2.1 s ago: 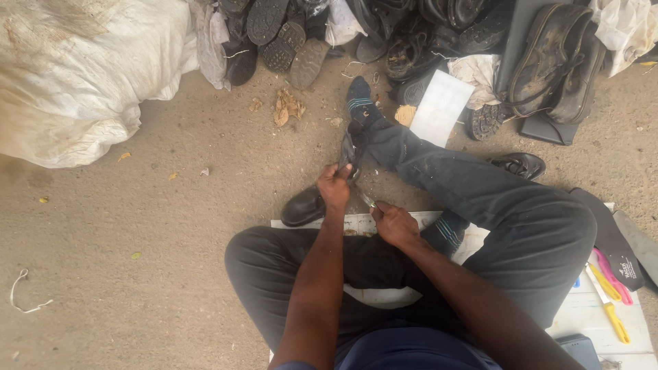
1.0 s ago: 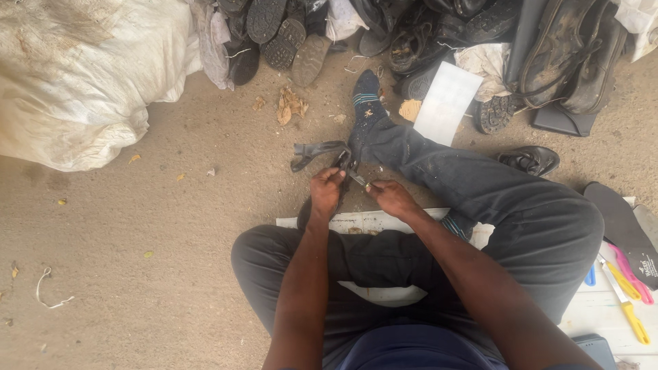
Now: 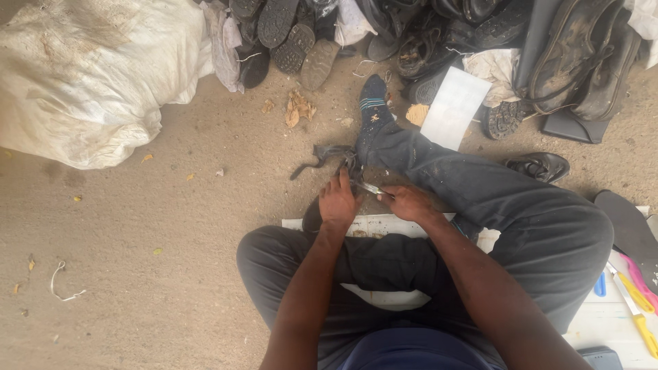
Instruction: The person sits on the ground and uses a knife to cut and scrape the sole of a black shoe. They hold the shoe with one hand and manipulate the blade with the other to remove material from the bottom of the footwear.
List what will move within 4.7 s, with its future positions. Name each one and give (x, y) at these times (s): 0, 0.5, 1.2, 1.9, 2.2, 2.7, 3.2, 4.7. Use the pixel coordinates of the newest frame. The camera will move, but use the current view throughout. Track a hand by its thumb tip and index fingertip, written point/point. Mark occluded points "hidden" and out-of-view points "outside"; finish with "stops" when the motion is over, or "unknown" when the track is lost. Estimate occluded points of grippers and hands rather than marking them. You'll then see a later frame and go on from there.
knife with yellow handle: (373, 190) (368, 193) (366, 202) (362, 225) (381, 197) (378, 215) (384, 228) (373, 195)
black shoe with loose strap: (334, 185) (337, 186) (333, 184) (335, 184) (342, 162) (341, 168) (351, 175) (354, 179)
left hand: (362, 194)/(341, 165) (345, 184)/(337, 174) (349, 181)/(345, 173) (332, 217)/(326, 208) (360, 183)/(353, 183) (356, 180)/(355, 181) (351, 176)/(349, 179) (347, 189)/(343, 196)
right hand: (378, 197)/(380, 192) (372, 198)/(372, 197) (370, 211)/(372, 208) (368, 234)/(372, 234) (383, 207)/(385, 203) (381, 219)/(386, 219) (385, 238)/(391, 242) (382, 204)/(379, 198)

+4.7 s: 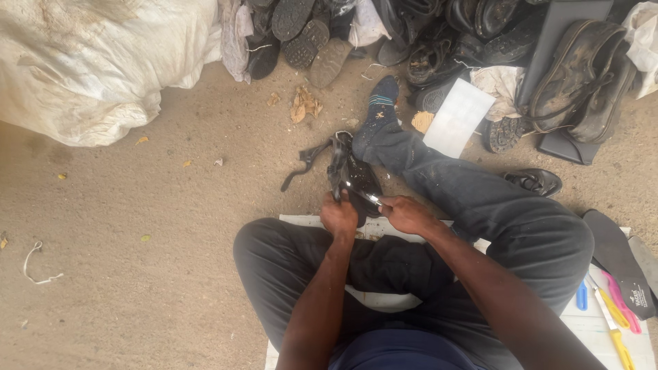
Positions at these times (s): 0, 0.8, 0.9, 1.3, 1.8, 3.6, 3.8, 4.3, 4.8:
knife with yellow handle: (370, 197) (386, 199) (393, 210) (381, 211) (371, 197) (388, 164) (431, 91) (435, 71) (353, 189)
black shoe with loose strap: (354, 180) (354, 177) (354, 177) (350, 170) (346, 172) (29, 13) hidden hidden hidden
black leather shoe: (429, 62) (429, 62) (429, 62) (429, 62) (429, 62) (429, 62) (429, 62) (417, 77) (329, 170)
left hand: (345, 189)/(340, 196) (303, 191)/(292, 191) (314, 187)/(297, 179) (364, 201)/(341, 177) (338, 202)/(326, 178) (88, 73)/(90, 69) (238, 117)/(242, 110) (333, 167)/(335, 165) (325, 179)/(305, 168)
right hand: (379, 206)/(376, 201) (398, 214)/(394, 207) (401, 218)/(399, 214) (394, 219)/(392, 213) (390, 211)/(387, 201) (394, 184)/(396, 175) (414, 119)/(421, 120) (414, 104)/(421, 99) (354, 214)/(357, 202)

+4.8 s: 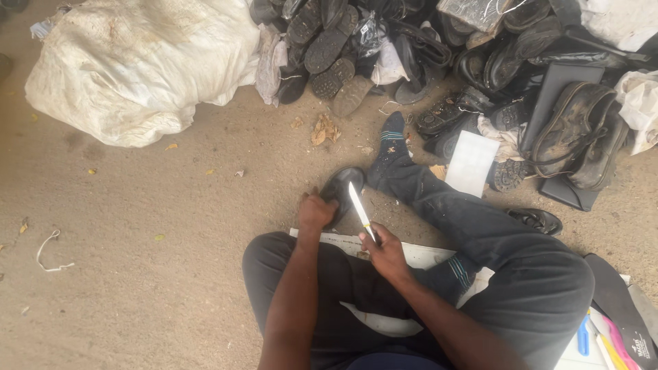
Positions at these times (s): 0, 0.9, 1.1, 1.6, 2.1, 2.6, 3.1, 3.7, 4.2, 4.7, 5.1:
knife with yellow handle: (362, 213) (377, 222) (381, 221) (352, 201) (350, 200) (356, 212) (368, 226) (366, 228) (358, 219) (353, 229) (357, 230)
black leather shoe: (340, 193) (353, 188) (354, 189) (352, 191) stops
left hand: (336, 202)/(318, 189) (353, 199)/(343, 189) (351, 205)/(343, 197) (345, 211)/(346, 204) (344, 206)/(343, 200) (342, 201)/(338, 196) (228, 175)/(200, 184) (347, 216)/(347, 209) (338, 204)/(336, 202) (342, 207)/(340, 205) (343, 210)/(342, 206)
right hand: (361, 237)/(364, 226) (384, 241)/(385, 234) (386, 236)/(390, 226) (359, 212)/(363, 213) (359, 216)/(362, 214) (364, 228)/(368, 227) (375, 237)/(379, 232) (372, 241)/(377, 240) (364, 229)/(367, 233) (358, 239)/(355, 244) (364, 240)/(365, 247)

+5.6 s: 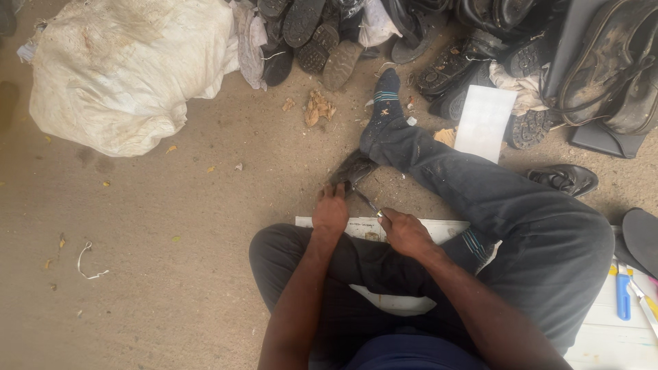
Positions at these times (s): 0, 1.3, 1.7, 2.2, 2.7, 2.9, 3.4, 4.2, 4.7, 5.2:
knife with yellow handle: (372, 207) (359, 199) (353, 212) (375, 223) (397, 225) (393, 220) (396, 226) (413, 225) (415, 231) (411, 237)
black leather shoe: (352, 172) (351, 172) (352, 173) (367, 178) (378, 182) (378, 182) (383, 181) (396, 181) stops
left hand: (341, 202)/(340, 184) (340, 193)/(340, 191) (342, 194)/(339, 191) (368, 197)/(363, 198) (377, 199)/(381, 199) (377, 199)/(381, 200) (383, 203)/(389, 204) (386, 202)/(396, 199) (398, 213)/(407, 199) (394, 216)/(396, 214)
right hand: (381, 218)/(385, 220) (365, 203)/(363, 211) (359, 218)/(355, 225) (380, 240)/(376, 245) (401, 237)/(403, 245) (393, 226)/(396, 232) (396, 239)/(400, 241) (410, 244)/(416, 243) (412, 245)/(412, 249) (413, 248)/(413, 253)

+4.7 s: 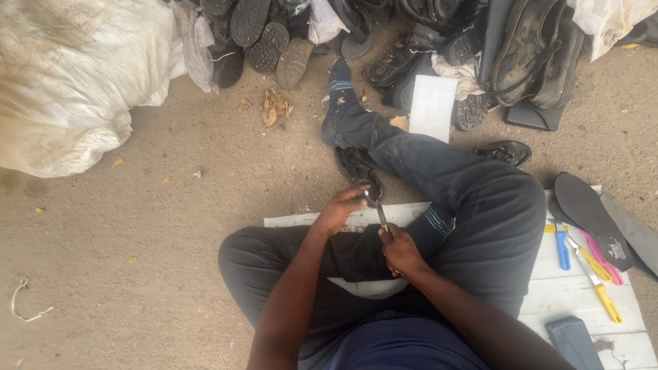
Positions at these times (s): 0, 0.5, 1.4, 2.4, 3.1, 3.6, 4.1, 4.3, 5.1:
knife with yellow handle: (382, 218) (380, 224) (363, 190) (351, 193) (348, 183) (352, 180) (346, 174) (342, 174) (344, 180)
black leather shoe: (359, 173) (356, 172) (311, 167) (308, 169) (322, 189) (324, 182) (323, 182) (323, 183) (322, 187)
left hand: (364, 203)/(372, 189) (361, 207)/(363, 205) (350, 169)/(350, 165) (339, 168)/(339, 158) (319, 169)/(315, 167) (325, 162)/(322, 159) (325, 161)/(319, 167) (325, 162)/(319, 168) (318, 158)/(320, 164)
right hand: (381, 232)/(382, 236) (382, 234)/(383, 240) (370, 200)/(374, 203) (356, 200)/(358, 200) (353, 190)/(356, 191) (359, 188)/(360, 184) (351, 180)/(352, 178) (347, 179)/(348, 180) (353, 188)/(355, 193)

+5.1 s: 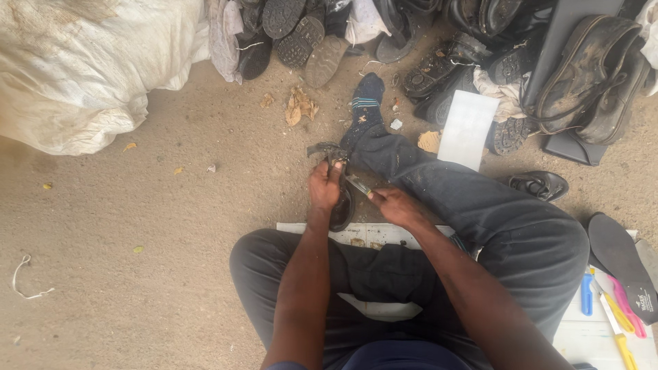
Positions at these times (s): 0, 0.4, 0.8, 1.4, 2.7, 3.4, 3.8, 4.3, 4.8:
knife with yellow handle: (362, 188) (360, 213) (362, 227) (354, 255) (369, 178) (360, 176) (362, 197) (398, 201) (387, 192)
black leather shoe: (338, 193) (337, 191) (336, 189) (345, 187) (351, 181) (352, 191) (354, 188) (357, 178) (356, 180)
left hand: (338, 163)/(338, 169) (333, 161)/(334, 169) (330, 157)/(333, 165) (318, 157)/(323, 153) (339, 170)/(326, 169) (344, 180)/(338, 185) (339, 191)/(331, 197) (315, 223)/(306, 230) (352, 179)/(316, 168)
right hand: (370, 198)/(371, 202) (366, 212)/(372, 223) (365, 231)/(372, 246) (364, 264)/(364, 260) (381, 195)/(379, 176) (375, 193)/(370, 177) (377, 208)/(368, 196) (420, 219)/(412, 207) (398, 206)/(396, 195)

